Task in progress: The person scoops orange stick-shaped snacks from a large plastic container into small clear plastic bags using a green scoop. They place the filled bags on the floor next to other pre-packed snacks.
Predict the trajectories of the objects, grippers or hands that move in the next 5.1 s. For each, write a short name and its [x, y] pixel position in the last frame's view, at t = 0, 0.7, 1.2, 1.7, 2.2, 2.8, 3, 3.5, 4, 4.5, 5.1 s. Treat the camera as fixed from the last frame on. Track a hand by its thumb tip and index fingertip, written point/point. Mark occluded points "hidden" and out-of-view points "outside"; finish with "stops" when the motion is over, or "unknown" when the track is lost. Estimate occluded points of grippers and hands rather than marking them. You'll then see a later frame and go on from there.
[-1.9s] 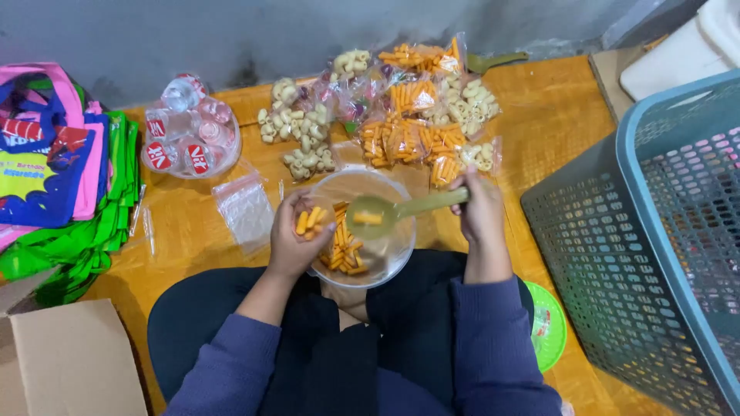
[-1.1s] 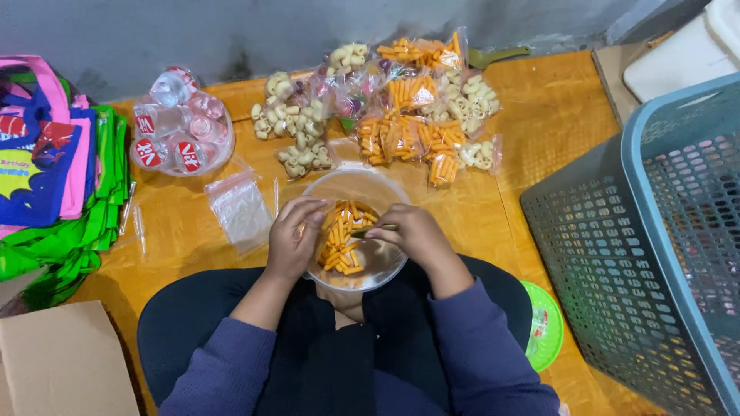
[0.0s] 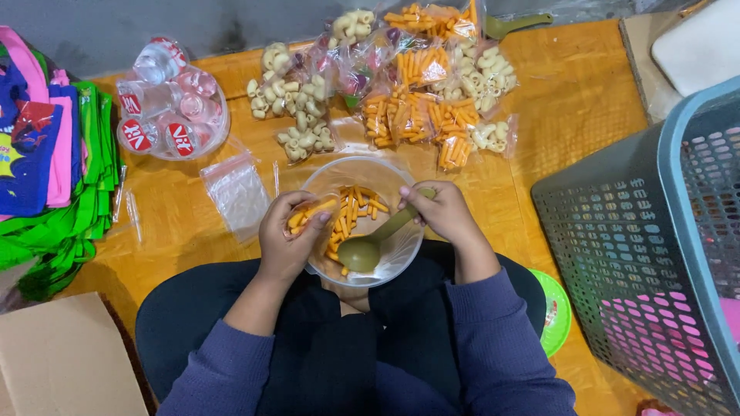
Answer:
green plastic scoop: [382, 233] [359, 251] [399, 219] [381, 203] [373, 234] [377, 235] [383, 234] [402, 191] [375, 213] hidden hidden
clear zip bag of orange sticks: [310, 215] [312, 212] [310, 209] [321, 217] [318, 215] [316, 211] [310, 210] [325, 216] [321, 215] [338, 233] [343, 241]
left hand: [326, 210]/[312, 197] [331, 210]/[311, 192] [332, 217]/[300, 181] [346, 224]/[319, 185] [333, 209]/[333, 196] [338, 220]/[308, 180] [331, 213]/[302, 179] [347, 229]/[316, 181] [334, 211]/[332, 204] [360, 268]/[331, 205] [359, 264]/[352, 209]
right hand: [401, 189]/[403, 203] [350, 242]/[353, 243] [468, 158]/[452, 179] [475, 262]/[440, 242] [365, 236]/[379, 231] [402, 185]/[402, 196] [421, 173]/[417, 193] [518, 181]/[484, 199] [393, 216]/[390, 212] [349, 249]/[351, 251] [351, 258]/[342, 236]

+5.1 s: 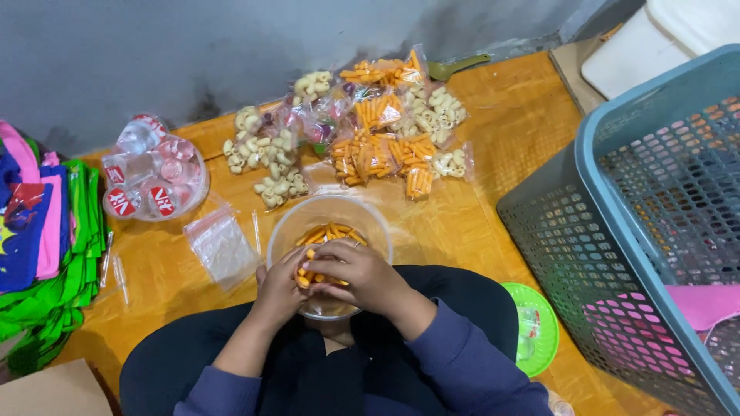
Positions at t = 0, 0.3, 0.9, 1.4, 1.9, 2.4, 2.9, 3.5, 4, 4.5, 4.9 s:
clear zip bag of orange sticks: [310, 272] [312, 270] [322, 264] [322, 263] [325, 263] [323, 264] stops
left hand: [331, 293]/[320, 242] [332, 290]/[321, 240] [334, 280]/[320, 235] [321, 261]/[322, 239] [319, 257]/[322, 247] [316, 260]/[314, 255] [308, 258]/[306, 241] [311, 261]/[307, 251] [309, 259]/[304, 250] [311, 262]/[307, 253] [318, 265]/[314, 258]
right hand: [315, 285]/[303, 265] [320, 275]/[312, 263] [325, 277]/[317, 264] [326, 265]/[325, 258] [333, 260]/[336, 255] [328, 256]/[328, 253] [333, 253]/[333, 247] [334, 254]/[334, 251] [335, 253]/[335, 251] [331, 258]/[331, 255] [327, 264]/[328, 258]

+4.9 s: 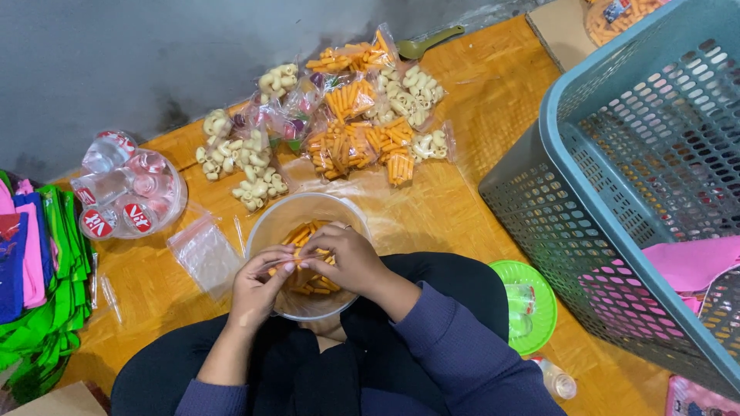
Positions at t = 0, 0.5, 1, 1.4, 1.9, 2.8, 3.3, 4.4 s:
clear zip bag of orange sticks: [296, 266] [298, 266] [300, 260] [296, 263] [297, 262] [297, 253] [292, 233] [298, 245]
sealed packet of orange sticks: [351, 99] [351, 99] [351, 99] [351, 99] [351, 99] [351, 99] [342, 97] [312, 47]
small sealed packet of orange sticks: [399, 169] [399, 169] [399, 169] [399, 169] [399, 169] [399, 169] [399, 169] [375, 154]
left hand: [297, 265]/[292, 258] [300, 265]/[298, 253] [287, 259]/[287, 251] [284, 256]/[285, 251] [289, 257]/[291, 253] [265, 246]/[274, 250] [273, 236]/[279, 238] [275, 238]/[278, 240]
right hand: [304, 263]/[304, 258] [305, 264]/[306, 260] [313, 252]/[314, 251] [305, 258]/[306, 253] [302, 257]/[302, 254] [314, 238]/[331, 235] [352, 115]/[344, 88] [375, 167]/[374, 126]

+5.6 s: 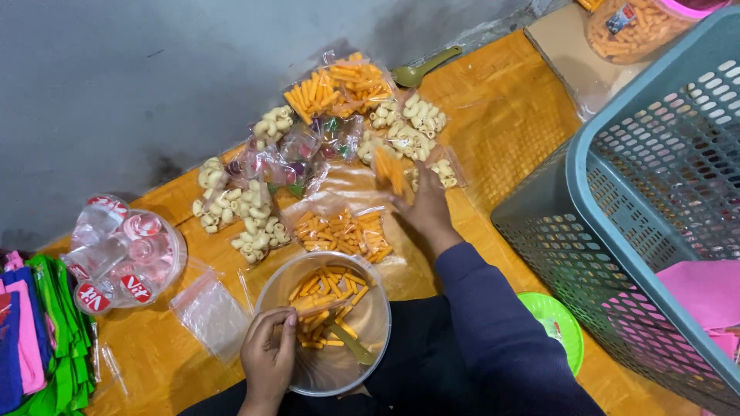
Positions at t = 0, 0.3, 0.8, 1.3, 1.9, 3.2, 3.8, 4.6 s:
clear zip bag of orange sticks: [319, 314] [318, 311] [317, 312] [315, 304] [335, 161] stops
empty clear zip bag: hidden hidden hidden hidden hidden [201, 300] [224, 307] [291, 371]
stack of empty clear zip bags: [213, 314] [213, 314] [213, 314] [213, 314] [213, 314] [215, 307] [237, 307] [209, 321]
small sealed packet of orange sticks: [390, 171] [366, 147] stops
left hand: [292, 317]/[293, 317] [292, 316]/[295, 315] [293, 316]/[296, 315] [284, 314]/[288, 311] [160, 312]/[160, 312] [227, 317]/[218, 321] [195, 310]/[196, 311] [286, 358]/[281, 344]
right hand: [387, 198]/[416, 159] [387, 211]/[385, 179] [356, 242]/[314, 235] [325, 304]/[326, 293] [429, 230]/[423, 221] [381, 262]/[376, 252] [385, 261]/[379, 250] [306, 374]/[294, 313]

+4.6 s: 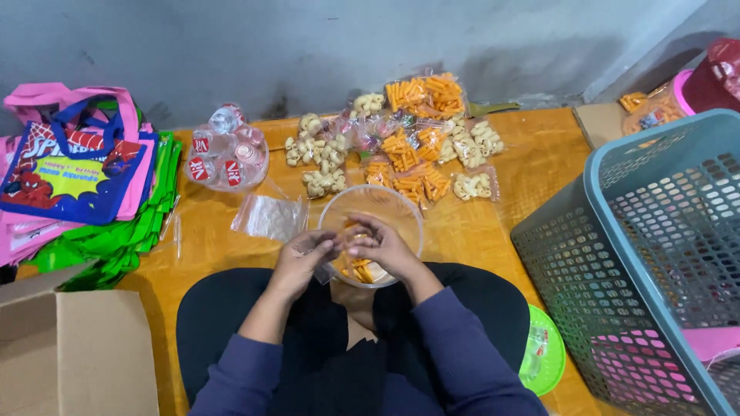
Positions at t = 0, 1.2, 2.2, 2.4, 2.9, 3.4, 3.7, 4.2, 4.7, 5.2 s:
empty clear zip bag: [335, 252] [352, 246] [358, 246] [359, 232] [363, 235] [357, 240] [357, 237] [343, 244] [331, 252] [314, 306]
left hand: [336, 240]/[334, 232] [342, 240]/[338, 232] [350, 238]/[349, 246] [340, 238]/[333, 227] [341, 236]/[337, 225] [337, 239]/[326, 231] [322, 227]/[316, 223] [317, 236]/[319, 232] [310, 250]/[293, 222] [355, 282]/[370, 273]
right hand: [348, 254]/[352, 213] [359, 247]/[361, 234] [372, 227]/[367, 229] [375, 232]/[377, 222] [387, 218]/[385, 216] [382, 224]/[380, 222] [390, 218]/[387, 219] [371, 277]/[359, 242] [362, 257]/[363, 253] [353, 296]/[338, 288]

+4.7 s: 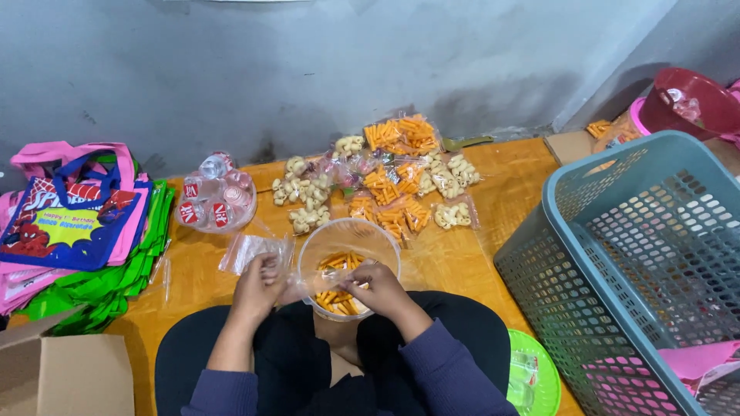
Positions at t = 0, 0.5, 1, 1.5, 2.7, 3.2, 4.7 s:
green plastic scoop: [354, 272] [354, 272] [354, 272] [354, 272] [344, 253] [350, 256] [339, 245]
empty clear zip bag: [312, 284] [292, 337] [302, 314] [299, 318] [269, 260] [281, 261] [287, 260]
left hand: [292, 283]/[276, 257] [330, 310]/[348, 302] [317, 307]/[323, 297] [318, 335]/[337, 300] [292, 270]/[262, 230] [303, 271]/[277, 238] [309, 264]/[286, 239]
right hand: [341, 287]/[342, 283] [329, 325]/[316, 318] [333, 327]/[309, 299] [318, 348]/[311, 344] [347, 256]/[344, 252] [368, 239]/[364, 248] [351, 254]/[350, 249]

